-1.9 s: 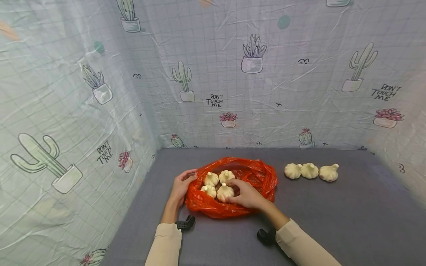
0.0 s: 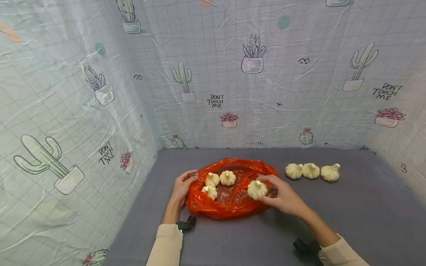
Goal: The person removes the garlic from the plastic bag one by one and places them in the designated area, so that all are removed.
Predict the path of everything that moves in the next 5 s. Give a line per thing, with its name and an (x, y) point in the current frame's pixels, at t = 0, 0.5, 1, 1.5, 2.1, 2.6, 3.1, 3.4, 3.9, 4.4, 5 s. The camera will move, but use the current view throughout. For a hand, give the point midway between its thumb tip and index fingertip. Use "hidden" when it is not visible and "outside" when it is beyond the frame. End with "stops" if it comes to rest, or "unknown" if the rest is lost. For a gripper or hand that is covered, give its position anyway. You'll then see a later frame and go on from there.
white garlic bulb: (257, 190) (275, 187) (286, 186) (293, 184) (298, 185) stops
right hand: (256, 190) (275, 187) (287, 185) (294, 183) (299, 184) (299, 186) (302, 186) (303, 185) (302, 185) (305, 178) (275, 177)

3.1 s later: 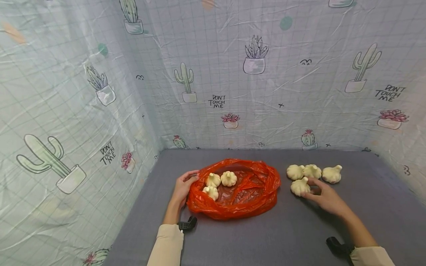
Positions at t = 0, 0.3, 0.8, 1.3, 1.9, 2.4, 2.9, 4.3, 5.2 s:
right hand: (303, 187) (304, 187) (303, 187) (307, 180) (277, 178) (249, 180) (233, 178) (227, 179) (231, 177)

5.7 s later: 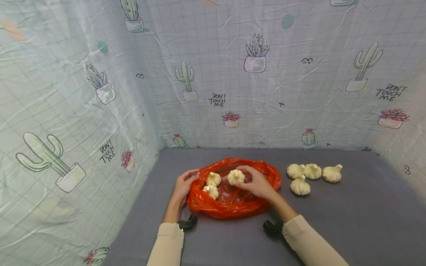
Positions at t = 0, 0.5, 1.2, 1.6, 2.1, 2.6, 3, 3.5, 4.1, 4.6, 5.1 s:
white garlic bulb: (236, 177) (241, 180) (252, 184) (260, 185) (272, 183) (285, 179) (297, 173) (309, 170) (318, 174) (318, 179) (319, 182)
right hand: (235, 177) (239, 180) (250, 184) (258, 186) (271, 184) (285, 179) (299, 174) (311, 170) (319, 171) (319, 178) (320, 181)

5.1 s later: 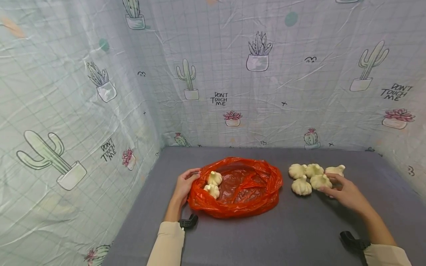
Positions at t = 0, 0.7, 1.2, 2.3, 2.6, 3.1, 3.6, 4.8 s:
right hand: (322, 182) (323, 184) (323, 184) (312, 174) (281, 184) (238, 189) (219, 188) (209, 191)

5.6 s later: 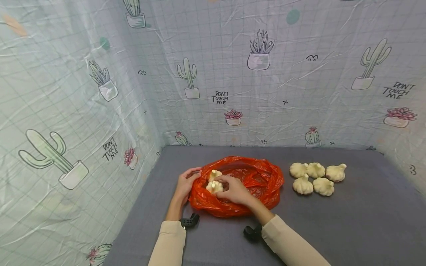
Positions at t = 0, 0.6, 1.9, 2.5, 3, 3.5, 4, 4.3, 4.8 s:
white garlic bulb: (215, 188) (222, 185) (248, 181) (270, 181) (290, 175) (308, 170) (333, 165) (342, 167) (344, 176)
right hand: (212, 188) (219, 185) (247, 181) (270, 180) (290, 175) (309, 168) (335, 164) (341, 166) (344, 174)

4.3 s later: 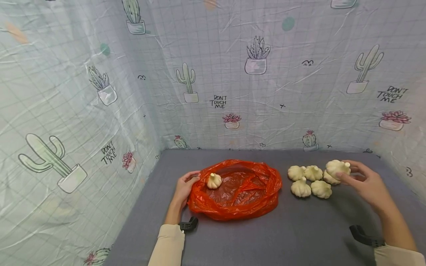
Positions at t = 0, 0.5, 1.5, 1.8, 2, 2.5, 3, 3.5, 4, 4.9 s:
white garlic bulb: (338, 169) (341, 178) (341, 188) stops
right hand: (338, 168) (341, 176) (344, 186) (343, 188) (343, 188) (344, 187) (342, 175) (290, 175) (233, 186) (212, 181)

